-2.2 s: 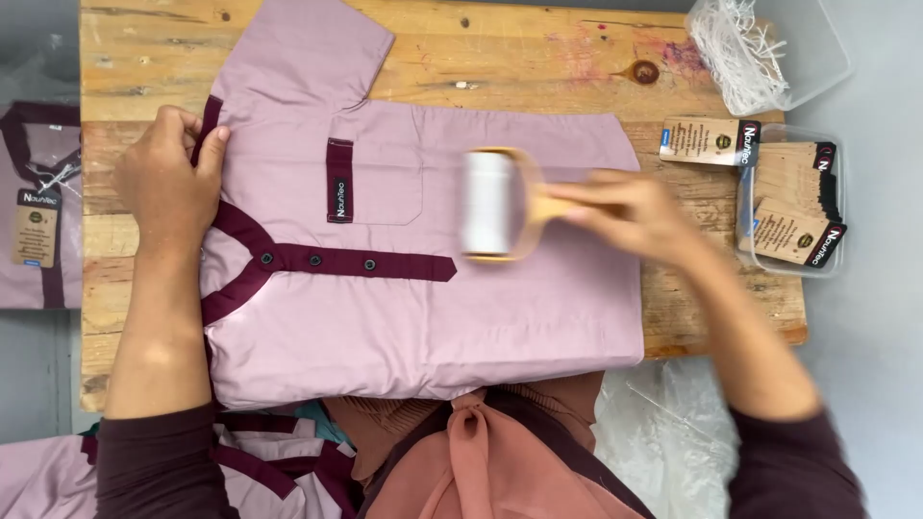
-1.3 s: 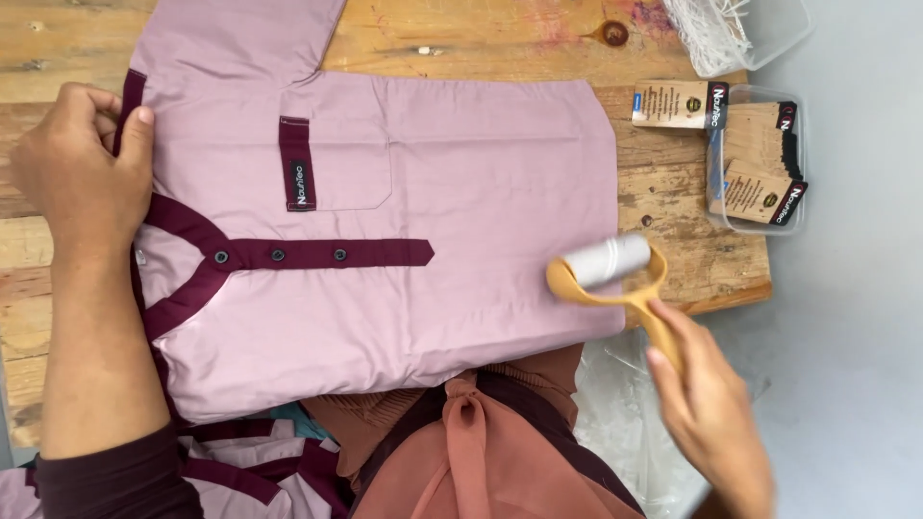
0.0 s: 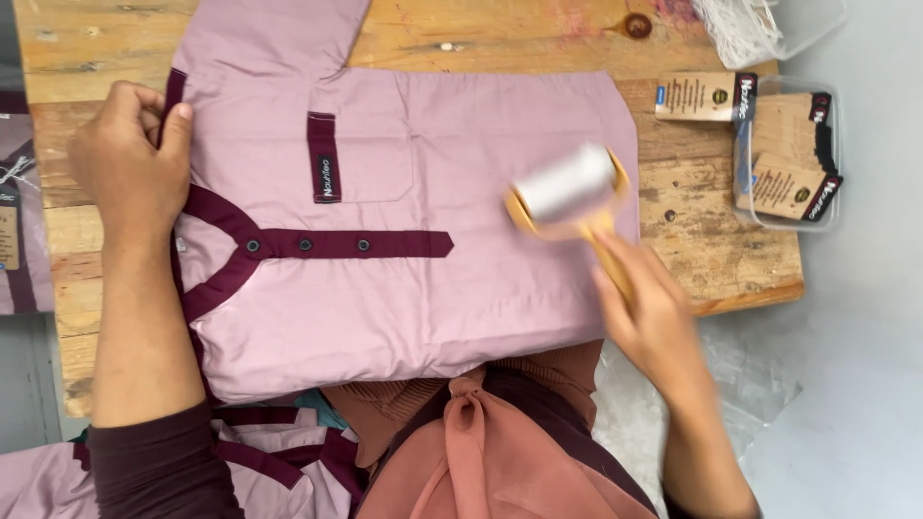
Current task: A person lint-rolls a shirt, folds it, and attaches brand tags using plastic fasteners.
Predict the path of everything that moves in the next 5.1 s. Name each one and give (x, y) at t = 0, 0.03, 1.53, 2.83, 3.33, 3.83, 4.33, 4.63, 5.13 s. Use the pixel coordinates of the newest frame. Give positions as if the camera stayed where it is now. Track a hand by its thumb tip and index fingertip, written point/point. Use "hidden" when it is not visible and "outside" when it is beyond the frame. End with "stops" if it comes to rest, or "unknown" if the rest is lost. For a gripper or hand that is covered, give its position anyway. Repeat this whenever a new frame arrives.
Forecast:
pink shirt with maroon trim: (411, 231) (411, 231) (417, 230) (438, 160) (427, 159) stops
lint roller with yellow handle: (584, 212) (595, 244) (355, 130) (446, 215) (597, 217) (314, 257) (567, 232) (448, 252) (565, 190)
left hand: (185, 103)/(167, 117) (185, 104)/(167, 118) (192, 103)/(150, 93) (234, 230)/(204, 187) (228, 242)/(198, 199) (174, 246)/(190, 203) (250, 251)/(188, 195) (250, 256)/(190, 198) (210, 88)/(181, 54)
right hand: (603, 278)/(600, 233) (616, 308)/(613, 260) (404, 145)/(368, 130) (488, 217)/(475, 204) (651, 235)/(636, 200) (353, 257)/(335, 233) (621, 245)/(594, 214) (489, 250)/(460, 224) (607, 224)/(586, 184)

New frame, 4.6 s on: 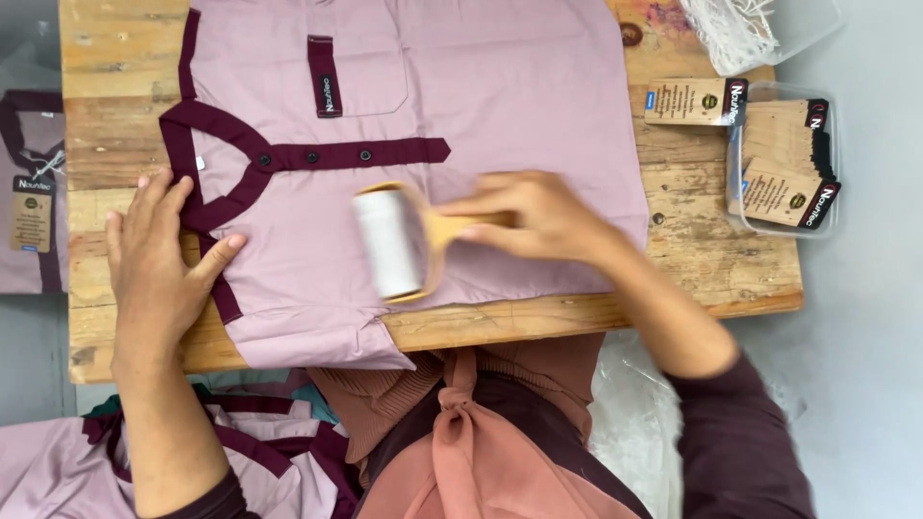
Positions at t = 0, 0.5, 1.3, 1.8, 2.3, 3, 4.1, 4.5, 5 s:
pink shirt with maroon trim: (411, 156) (411, 156) (411, 156) (411, 156) (411, 156) (423, 138) (412, 125) (420, 124) (423, 127)
lint roller with yellow handle: (423, 236) (538, 180) (590, 146) (620, 187) (481, 213) (492, 276) (422, 272) (306, 184) (686, 245)
left hand: (239, 235)/(189, 180) (213, 82)/(190, 52) (212, 77)/(194, 44) (215, 79)/(194, 48) (227, 257)/(174, 215) (254, 203)/(243, 200) (240, 212)/(194, 145) (218, 235)/(199, 196) (218, 245)/(214, 208)
right hand: (461, 235)/(436, 212) (576, 213)/(559, 175) (609, 178)/(612, 140) (640, 237)/(646, 194) (526, 233)/(503, 210) (545, 301)/(521, 281) (469, 277)/(441, 266) (345, 188)/(320, 180) (739, 271)/(720, 240)

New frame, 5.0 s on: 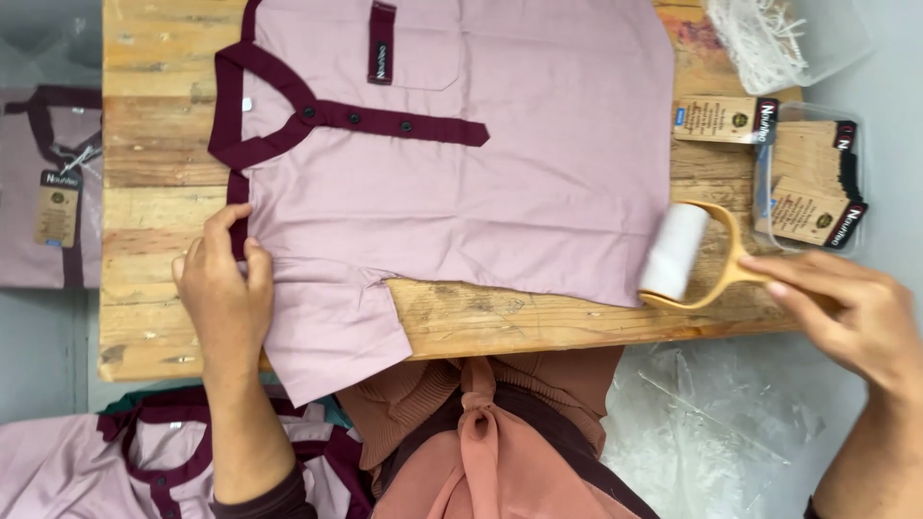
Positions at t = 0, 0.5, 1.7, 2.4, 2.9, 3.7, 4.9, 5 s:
pink shirt with maroon trim: (454, 137) (458, 141) (462, 215) (443, 207) (465, 212) (441, 219) stops
lint roller with yellow handle: (712, 261) (839, 198) (843, 198) (843, 198) (843, 198) (627, 183) (293, 93) (280, 87)
left hand: (249, 248)/(246, 211) (239, 295)/(266, 264) outside (250, 105)/(242, 90) (326, 21)/outside (236, 75)/(234, 66) (142, 51)/(155, 38) (152, 50)/(167, 44)
right hand: (769, 289)/(749, 258) (823, 246)/(869, 215) (723, 57)/(734, 9) (630, 198)/(666, 172) (647, 245)/(670, 162) (646, 236)/(661, 184) (311, 102)/(324, 98) (299, 94)/(297, 87)

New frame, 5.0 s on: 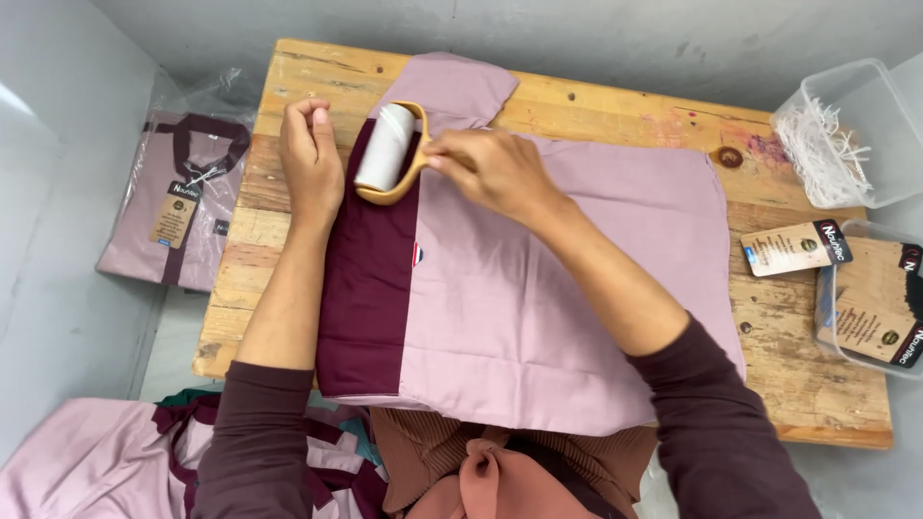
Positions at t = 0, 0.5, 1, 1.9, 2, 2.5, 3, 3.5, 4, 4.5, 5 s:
pink shirt with maroon trim: (522, 281) (523, 273) (525, 271) (520, 270) (521, 269) (526, 270) (516, 267) (512, 263) (536, 270) (523, 268) (541, 281)
lint roller with yellow handle: (412, 154) (711, 211) (595, 178) (734, 221) (752, 238) (424, 244) (761, 298) (769, 338) (608, 249) (759, 303) (437, 334)
left hand: (316, 112)/(325, 108) (391, 147)/(364, 147) (369, 140)/(359, 116) (371, 140)/(367, 122) (367, 135)/(365, 121) (346, 116)/(352, 113) (385, 146)/(370, 116) (380, 145)/(373, 120) (618, 414)/(660, 413) (734, 485)/(680, 406) (340, 365)/(324, 349)
right hand: (428, 162)/(425, 156) (746, 213)/(740, 211) (618, 181)/(618, 177) (772, 236)/(761, 224) (789, 262)/(782, 242) (457, 255)/(440, 240) (804, 320)/(786, 303) (815, 362)/(792, 341) (633, 257)/(622, 244) (797, 319)/(785, 299) (463, 350)/(453, 339)

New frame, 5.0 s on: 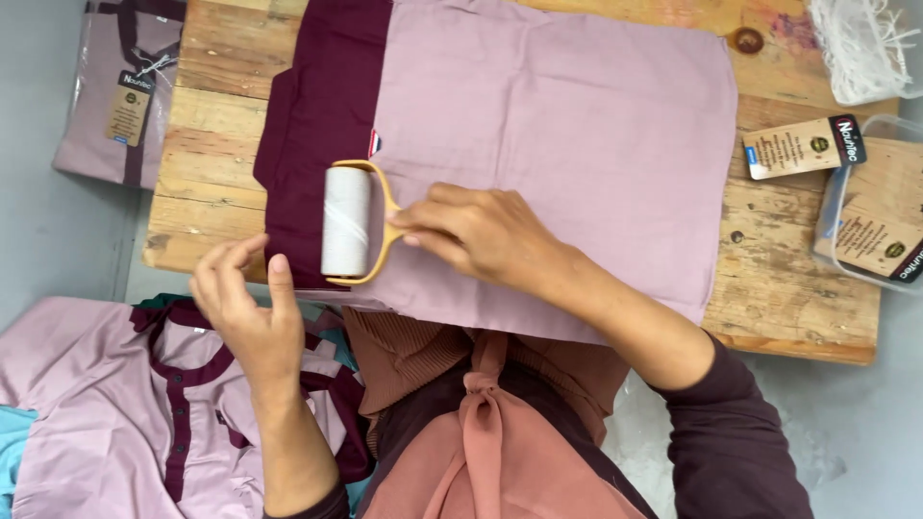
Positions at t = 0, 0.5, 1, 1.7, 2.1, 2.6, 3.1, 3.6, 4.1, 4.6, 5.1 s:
pink shirt with maroon trim: (498, 166) (488, 168) (487, 162) (496, 173) (492, 173) (492, 179) (487, 179) (485, 175) (484, 174) (486, 177) (516, 104)
lint roller with yellow handle: (378, 222) (726, 298) (341, 216) (468, 261) (749, 308) (641, 144) (433, 122) (520, 53) (729, 95) (654, 141) (692, 18)
left hand: (280, 256)/(263, 239) (283, 244)/(263, 260) (259, 260)/(251, 238) (346, 171)/(343, 130) (333, 146)/(328, 105) outside outside outside outside (354, 26)/outside outside
right hand: (406, 240)/(398, 229) (783, 331)/(758, 297) (365, 228)/(361, 223) (498, 272)/(481, 261) (806, 344)/(783, 308) (671, 173)/(665, 149) (472, 128)/(452, 115) (553, 68)/(537, 45) (775, 101)/(760, 88) (664, 174)/(694, 175) (698, 62)/(732, 55)

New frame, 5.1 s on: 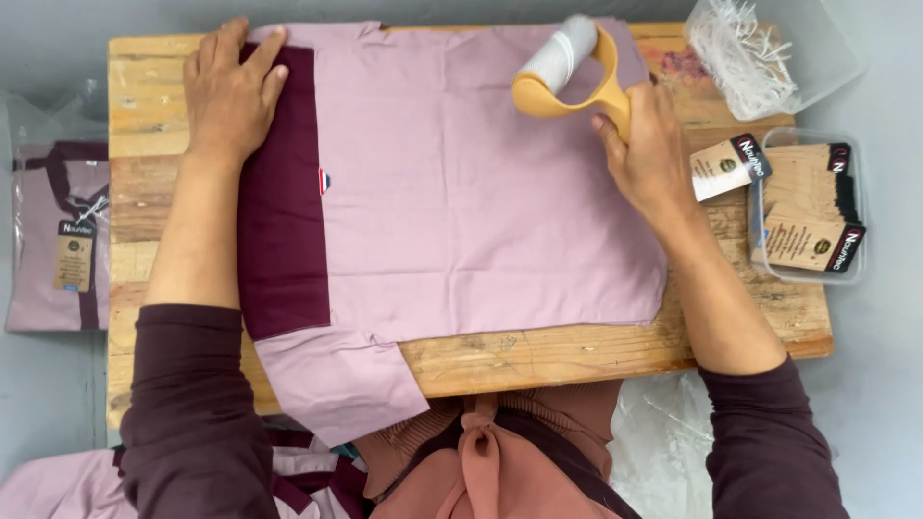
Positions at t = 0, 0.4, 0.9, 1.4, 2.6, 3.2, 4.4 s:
lint roller with yellow handle: (584, 84) (322, 310) (368, 317) (416, 346) (371, 291) (453, 261) (684, 157)
left hand: (282, 69)/(278, 32) (228, 243)/(249, 209) (224, 260)/(253, 235) (204, 249)/(234, 224) (245, 257)/(234, 220) (247, 260)/(240, 219) (249, 91)/(235, 81)
right hand: (600, 119)/(628, 110) (355, 315)/(359, 284) (399, 320)/(401, 291) (463, 355)/(453, 324) (408, 290)/(393, 258) (487, 265)/(471, 236) (717, 160)/(710, 137)

